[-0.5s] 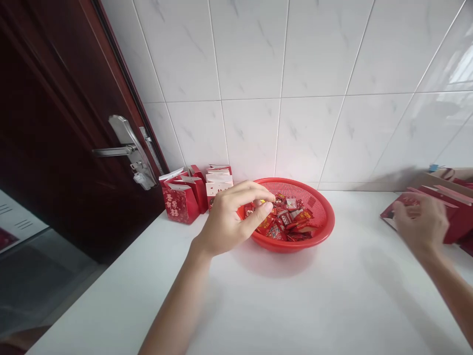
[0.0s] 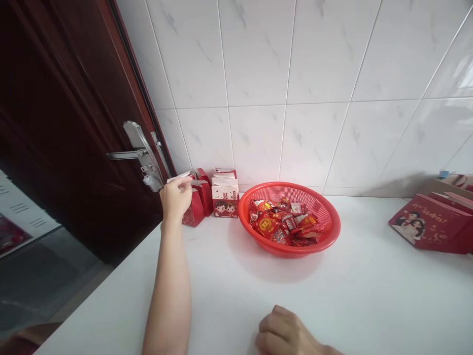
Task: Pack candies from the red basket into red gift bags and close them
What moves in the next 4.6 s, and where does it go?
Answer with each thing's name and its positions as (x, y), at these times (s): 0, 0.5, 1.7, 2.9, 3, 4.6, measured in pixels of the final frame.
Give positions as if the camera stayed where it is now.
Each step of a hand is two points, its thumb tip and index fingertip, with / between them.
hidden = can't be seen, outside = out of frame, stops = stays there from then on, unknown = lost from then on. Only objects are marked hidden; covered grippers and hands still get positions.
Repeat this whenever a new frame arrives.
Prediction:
red floral gift bag with Chinese characters: (189, 208) (190, 214) (283, 271) (278, 274) stops
left hand: (191, 185)/(196, 182) (194, 201)/(196, 199) (308, 263)/(308, 265) (290, 246)/(286, 248) (285, 229)/(284, 238) unknown
right hand: (264, 338)/(259, 347) (268, 326)/(260, 332) (288, 277)/(293, 271) (311, 234)/(303, 224) (298, 227)/(306, 225) (294, 227)/(306, 231)

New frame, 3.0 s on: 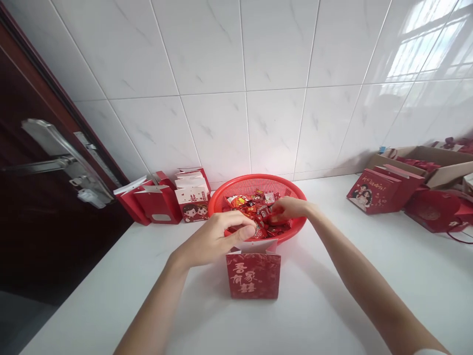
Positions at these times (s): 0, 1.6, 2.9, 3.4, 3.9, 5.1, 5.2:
right hand: (272, 218)/(280, 214) (269, 219)/(281, 220) (271, 221)/(261, 215) (275, 226)/(265, 228) (268, 213)/(264, 217) (262, 220)/(251, 207) (263, 221)/(256, 211)

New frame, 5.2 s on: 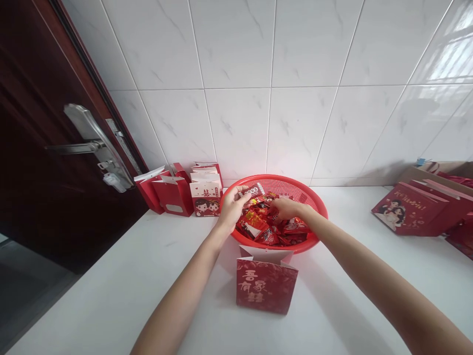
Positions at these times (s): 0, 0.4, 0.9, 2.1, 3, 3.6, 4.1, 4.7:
left hand: (253, 193)/(249, 190) (251, 193)/(248, 191) (249, 193)/(249, 191) (250, 199)/(254, 189) (251, 199)/(257, 193) stops
right hand: (274, 225)/(267, 214) (268, 206)/(270, 203) (270, 201)/(268, 193) (275, 233)/(266, 227) (269, 251)/(275, 237) (267, 249)/(275, 241) (272, 242)/(275, 235) (269, 254)/(274, 241)

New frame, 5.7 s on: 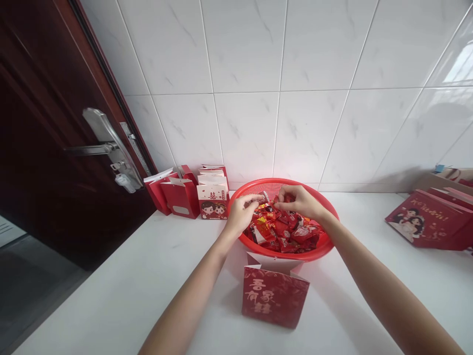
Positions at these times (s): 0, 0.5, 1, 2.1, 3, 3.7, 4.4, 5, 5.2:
red floral gift bag with Chinese characters: (274, 296) (274, 296) (274, 296) (274, 296) (269, 289) (272, 292) (280, 290) (287, 287) (281, 293)
bunch of small wrapped candies: (260, 200) (262, 199) (261, 199) (259, 204) (270, 259) (284, 277) (282, 294) (282, 294) hidden
handful of red candy packets: hidden hidden hidden (313, 223) (354, 309) (369, 351) (355, 296) (336, 260) (300, 259)
left hand: (258, 201)/(265, 197) (267, 198)/(267, 198) (264, 190)/(256, 205) (266, 194)/(264, 202) (274, 255)/(272, 258) (281, 275)/(279, 286) unknown
right hand: (274, 208)/(282, 206) (263, 203)/(266, 197) (270, 209)/(271, 208) (289, 213)/(289, 208) (302, 294)/(305, 299) (317, 317)/(322, 335) (305, 282)/(298, 286) (319, 206)/(338, 245) (291, 217)/(308, 252)

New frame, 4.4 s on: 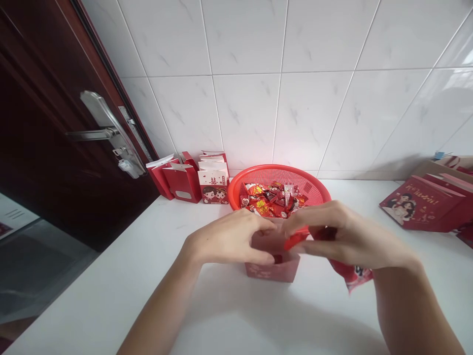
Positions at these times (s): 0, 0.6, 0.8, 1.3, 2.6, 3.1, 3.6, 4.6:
red floral gift bag with Chinese characters: (275, 261) (281, 259) (275, 264) (274, 259) (273, 258) (265, 258) (264, 248) (285, 235)
handful of red candy packets: (338, 260) (324, 229) (292, 230) (289, 231) hidden hidden hidden hidden
right hand: (296, 250)/(289, 254) (311, 183)/(326, 217) (286, 194)/(300, 225) (297, 231)/(289, 229) (285, 249)/(279, 263) (287, 247)/(301, 227) (287, 227)/(303, 226) (297, 200)/(290, 190)

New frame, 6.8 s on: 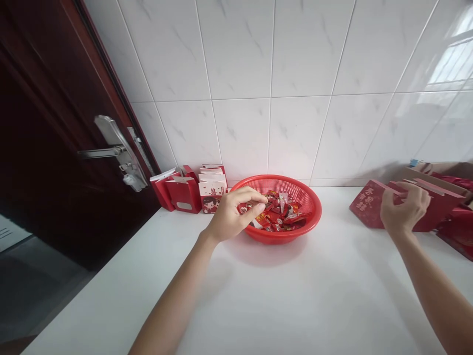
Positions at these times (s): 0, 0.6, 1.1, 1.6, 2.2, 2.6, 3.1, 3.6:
cream and red gift bag with cartoon couple: (212, 198) (214, 198) (212, 199) (231, 243) (258, 249) (264, 254) stops
left hand: (263, 205)/(268, 207) (206, 191)/(207, 179) (203, 194)/(206, 192) (231, 217)/(220, 220) (258, 228)/(251, 244) (264, 241)/(268, 249) (253, 204)/(256, 208) (259, 220)/(257, 228)
right hand: (384, 186)/(378, 185) (257, 301)/(246, 301) (257, 296)/(246, 299) (257, 298)/(249, 303) (248, 337)/(250, 337) (251, 333)/(248, 330) (291, 190)/(287, 190) (292, 232)/(283, 226)

